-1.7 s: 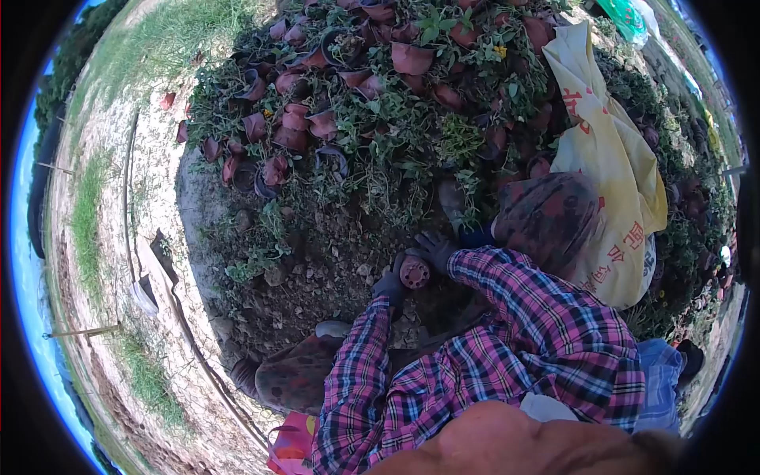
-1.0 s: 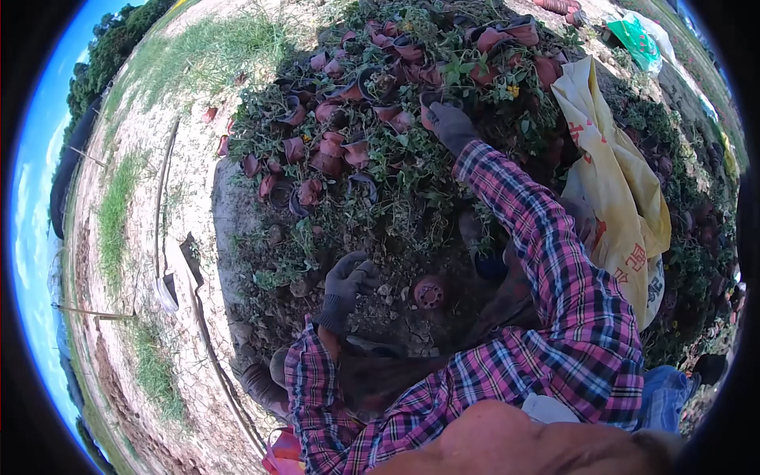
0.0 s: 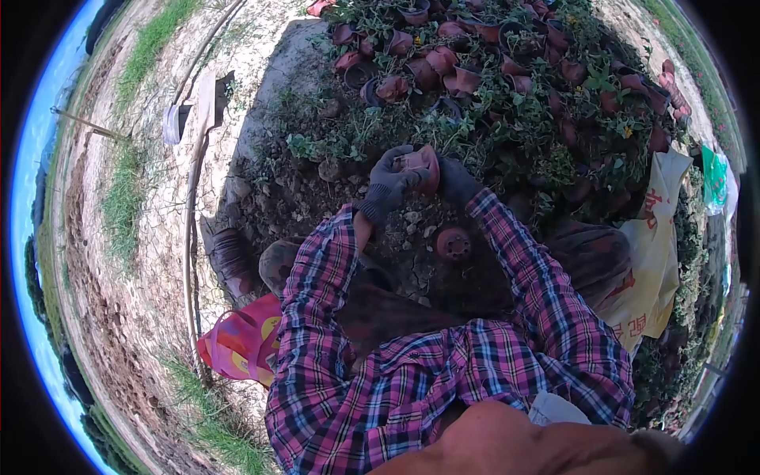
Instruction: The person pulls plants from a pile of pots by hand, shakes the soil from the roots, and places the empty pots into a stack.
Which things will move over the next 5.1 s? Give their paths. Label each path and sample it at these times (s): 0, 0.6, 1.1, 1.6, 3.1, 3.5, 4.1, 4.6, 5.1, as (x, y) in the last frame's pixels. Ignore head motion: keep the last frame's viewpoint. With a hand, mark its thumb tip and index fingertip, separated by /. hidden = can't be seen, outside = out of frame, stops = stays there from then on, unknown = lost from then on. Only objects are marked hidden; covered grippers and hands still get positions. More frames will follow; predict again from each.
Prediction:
reddish-brown plastic pot: (419, 169) (428, 173) (436, 178) (446, 179) (412, 201) (458, 244) stops
reddish-brown plastic pot: (445, 113) (445, 113) (445, 113) (445, 113) (445, 113) (445, 113) (445, 113) (441, 108) (427, 99)
left hand: (422, 171)/(413, 151) (424, 181)/(411, 157) (407, 188)/(412, 173) (425, 196)/(413, 166) (412, 216)/(402, 208) (453, 247)/(446, 244) (454, 258)/(449, 221) (395, 145)/(381, 123) (384, 142)/(373, 126)
right hand: (422, 187)/(417, 157) (420, 186)/(416, 164) (431, 193)/(424, 169) (438, 189)/(433, 171) (413, 128)/(406, 128) (472, 272)/(456, 226) (460, 258)/(459, 230) (448, 91)/(446, 92) (440, 96)/(443, 92)

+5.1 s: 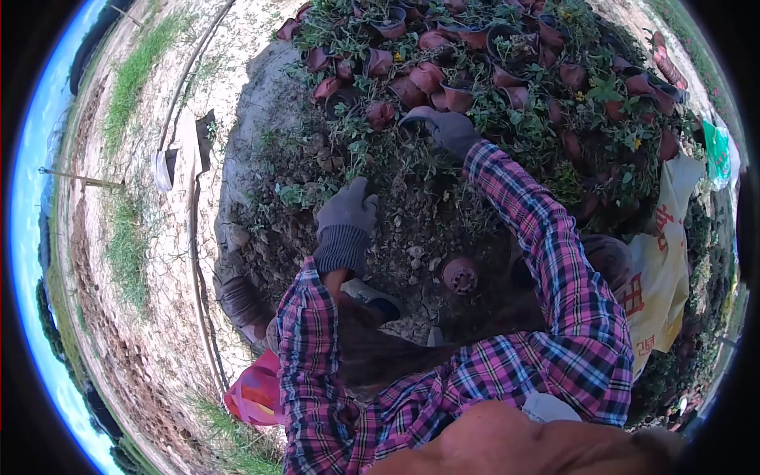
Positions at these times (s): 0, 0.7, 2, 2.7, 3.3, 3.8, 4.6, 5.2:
reddish-brown plastic pot: (416, 121) (402, 157) (421, 173) (356, 200) (467, 272) (466, 270) stops
left hand: (373, 201)/(359, 181) (378, 179)/(370, 159) (420, 184)/(406, 157) (350, 203)/(329, 173) (467, 287)/(479, 261) (463, 287)/(462, 255) (344, 175)/(337, 162) (347, 188)/(340, 166)
right hand: (429, 124)/(432, 117) (428, 166)/(425, 160) (429, 199)/(415, 180) (403, 186)/(408, 181) (495, 269)/(486, 255) (508, 272)/(500, 257) (390, 124)/(387, 120) (390, 126)/(389, 126)

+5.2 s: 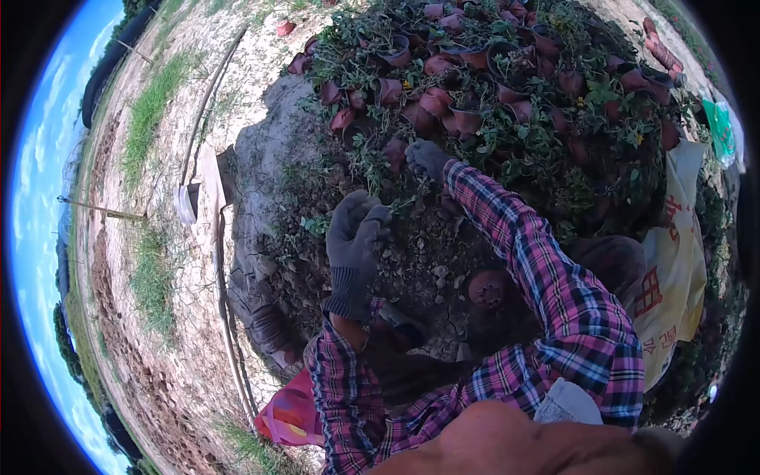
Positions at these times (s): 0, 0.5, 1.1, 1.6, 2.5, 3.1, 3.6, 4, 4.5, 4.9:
reddish-brown plastic pot: (395, 152) (395, 160) (392, 176) (412, 214) (419, 211) (429, 219) (408, 213) (394, 210) (470, 236) (500, 261)
left hand: (373, 215)/(365, 194) (366, 217)/(352, 199) (391, 205)/(376, 196) (415, 213)/(401, 204) (425, 237)/(396, 204) (403, 229)/(406, 205) (396, 221)/(394, 191) (376, 209)/(365, 181) (439, 234)/(445, 228) (478, 268)/(476, 259)
right hand: (406, 152)/(406, 153) (399, 150)/(396, 156) (413, 179)/(419, 181) (430, 229)/(423, 209) (438, 211)/(428, 212) (438, 195)/(433, 195) (414, 195)/(413, 189) (405, 187)/(398, 181) (475, 220)/(459, 213) (498, 252)/(491, 242)

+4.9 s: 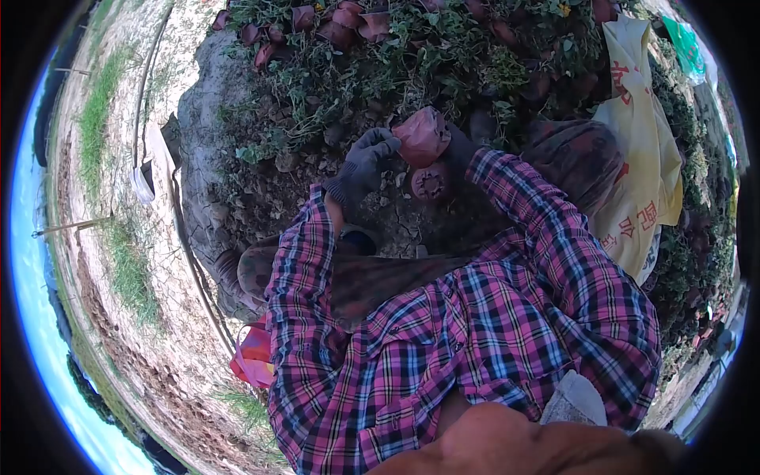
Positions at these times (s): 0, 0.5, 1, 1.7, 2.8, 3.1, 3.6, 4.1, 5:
reddish-brown plastic pot: (422, 137) (428, 181) (431, 179) (421, 185) (428, 190) stops
reddish-brown plastic pot: hidden hidden hidden hidden hidden hidden (303, 48) (339, 75) (327, 81)
left hand: (395, 143)/(393, 136) (416, 183)/(403, 178) (412, 188)/(412, 156) (439, 195)/(444, 179) (258, 91)/(258, 90) (269, 66)/(258, 69) (276, 51)/(279, 49) (330, 91)/(323, 86) (301, 71)/(300, 66)
right hand: (421, 130)/(413, 122) (439, 177)/(440, 166) (438, 173)/(435, 164) (438, 194)/(432, 169) (415, 107)/(394, 90) (407, 99)/(392, 84) (363, 65)/(359, 54) (351, 65)/(358, 64) (342, 76)/(339, 72)

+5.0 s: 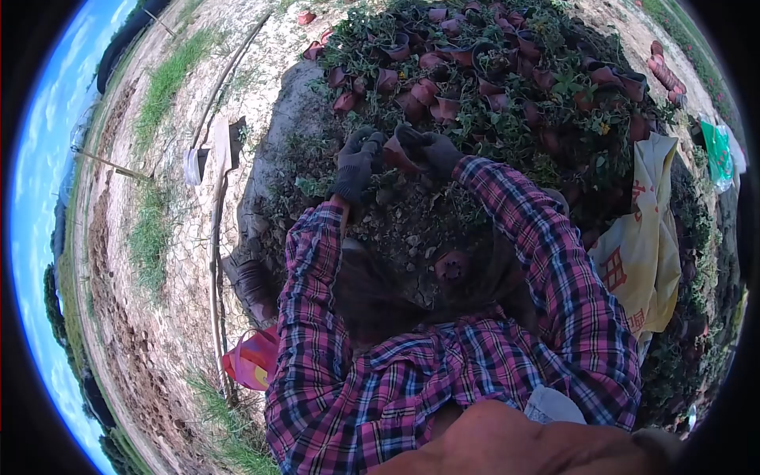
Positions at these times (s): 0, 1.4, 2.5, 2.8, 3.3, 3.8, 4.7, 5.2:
reddish-brown plastic pot: (398, 153) (395, 150) (443, 237) (452, 267) (462, 260) (443, 231) (436, 239) (436, 239)
leafy green plant clump: (312, 186) (312, 186) (312, 186) (312, 186) (312, 186) (312, 186) (312, 186) (330, 170)
left hand: (382, 140)/(381, 134) (391, 168)/(384, 143) (426, 237)/(431, 245) (437, 268)/(432, 267) (464, 273)/(462, 257) (443, 251)/(434, 221) (317, 210)/(293, 186) (333, 179)/(320, 173)
right hand: (410, 151)/(408, 146) (407, 141)/(399, 160) (455, 228)/(458, 236) (467, 265)/(468, 265) (467, 267)/(469, 264) (450, 231)/(449, 231) (458, 192)/(449, 175) (441, 184)/(433, 170)

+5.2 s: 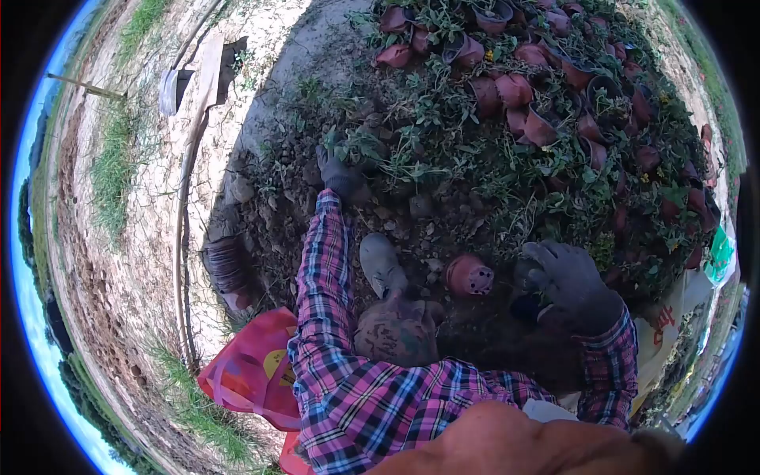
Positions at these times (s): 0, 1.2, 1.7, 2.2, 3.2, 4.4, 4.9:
leafy green plant clump: (354, 145) (260, 142) (333, 117) (309, 120) (300, 113) (290, 124) (408, 103)
left hand: (355, 158)/(339, 144) (295, 159)/(288, 157) (323, 131)/(320, 111) (333, 140)/(327, 135) (316, 147)/(313, 135) (296, 141)/(287, 137) (397, 120)/(383, 109)
right hand: (537, 275)/(532, 249) (529, 271)/(528, 245) (530, 273)/(524, 246) (528, 274)/(524, 249) (528, 288)/(523, 261) (519, 278)/(514, 252) (519, 280)/(513, 255)

